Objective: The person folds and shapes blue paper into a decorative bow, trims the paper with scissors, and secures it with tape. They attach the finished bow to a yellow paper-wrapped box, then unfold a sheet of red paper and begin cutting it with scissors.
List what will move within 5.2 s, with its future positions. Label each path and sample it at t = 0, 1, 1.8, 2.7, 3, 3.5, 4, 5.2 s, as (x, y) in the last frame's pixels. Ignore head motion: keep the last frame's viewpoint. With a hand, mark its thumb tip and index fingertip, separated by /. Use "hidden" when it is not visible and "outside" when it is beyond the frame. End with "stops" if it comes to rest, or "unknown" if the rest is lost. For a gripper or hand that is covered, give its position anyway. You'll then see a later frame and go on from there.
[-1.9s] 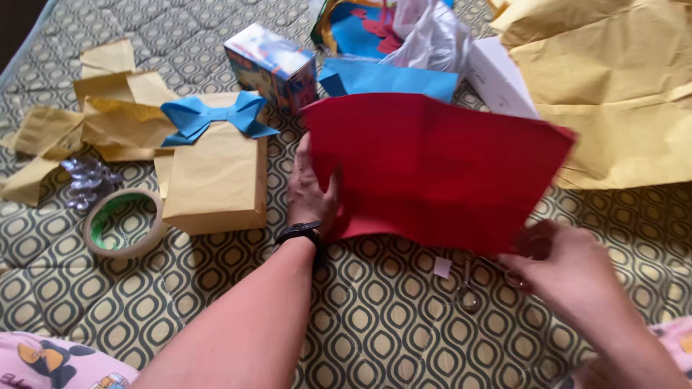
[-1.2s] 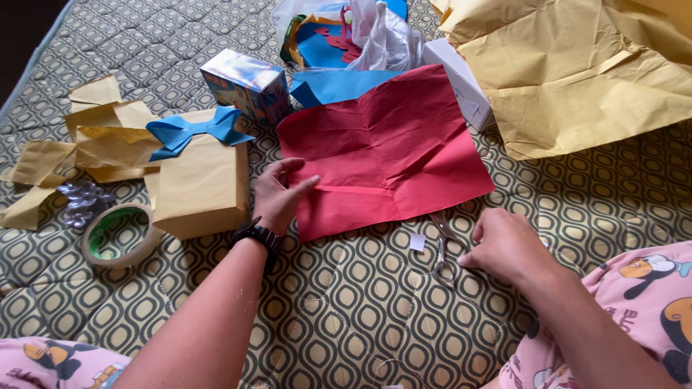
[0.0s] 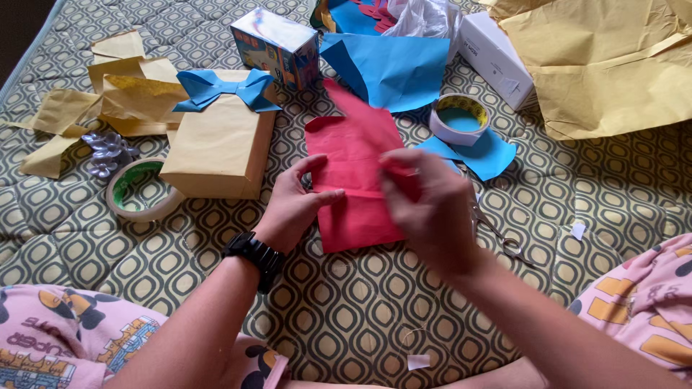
left hand: (342, 191)/(332, 154) (327, 171)/(333, 147) (318, 202)/(314, 170) (320, 188)/(321, 154) (318, 191)/(315, 149) (316, 182)/(308, 151) (310, 174)/(304, 145) (319, 164)/(314, 126)
right hand: (387, 181)/(394, 167) (368, 193)/(371, 160) (352, 216)/(361, 173) (354, 218)/(350, 178) (354, 193)/(364, 150) (346, 204)/(349, 163) unknown

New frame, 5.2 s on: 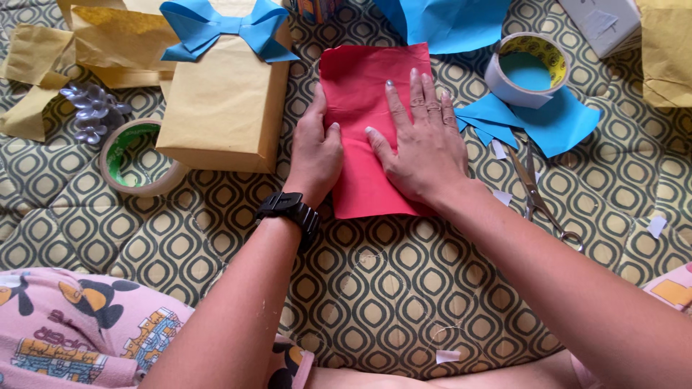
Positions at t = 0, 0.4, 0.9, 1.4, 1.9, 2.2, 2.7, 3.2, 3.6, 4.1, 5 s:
red paper sheet: (373, 130) (365, 134) (372, 150) (371, 152) (386, 128) (371, 125) (377, 126) (388, 127) (390, 124) (447, 77) (417, 111)
metal scissors: (533, 197) (533, 197) (533, 197) (533, 197) (533, 197) (533, 197) (528, 198) (538, 203) (504, 215) (541, 215) (463, 201)
left hand: (338, 116)/(333, 68) (422, 89)/(426, 65) (424, 109)/(433, 62) (421, 102)/(423, 56) (386, 100)/(356, 35) (359, 131)/(291, 101) (356, 134)/(305, 89) (341, 111)/(332, 94) (351, 103)/(357, 80) (339, 117)/(326, 74) (330, 136)/(320, 95)
right hand: (366, 133)/(391, 78) (362, 148)/(375, 85) (384, 209)/(415, 157) (407, 186)/(425, 139) (552, 177)/(536, 157) (515, 248)/(550, 227) (513, 231)/(535, 232) (534, 208)/(521, 216) (495, 250)/(488, 253) (523, 247)/(477, 254) (446, 222)/(454, 246)

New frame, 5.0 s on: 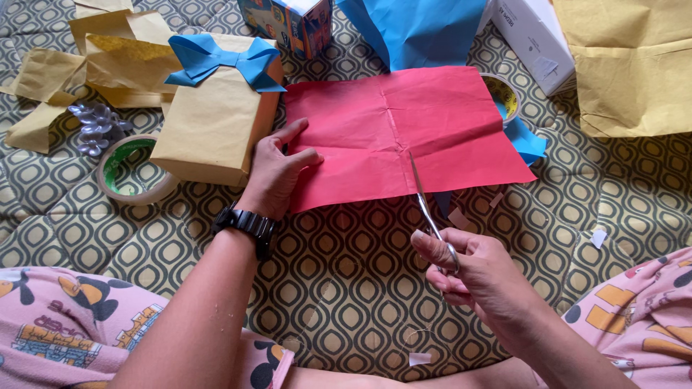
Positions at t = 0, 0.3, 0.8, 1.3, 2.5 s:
red paper sheet: (398, 136) (399, 137) (399, 142) (400, 140) (411, 161)
metal scissors: (425, 207) (423, 208) (419, 208) (418, 206) (417, 178)
left hand: (318, 157)/(310, 119) (320, 158)/(310, 119) (321, 163)/(312, 121) (323, 164)/(314, 121) (331, 181)/(324, 136)
right hand: (424, 237)/(432, 261) (422, 242)/(421, 262) (415, 234)/(419, 260) (409, 222)/(419, 250) (413, 187)/(446, 218)

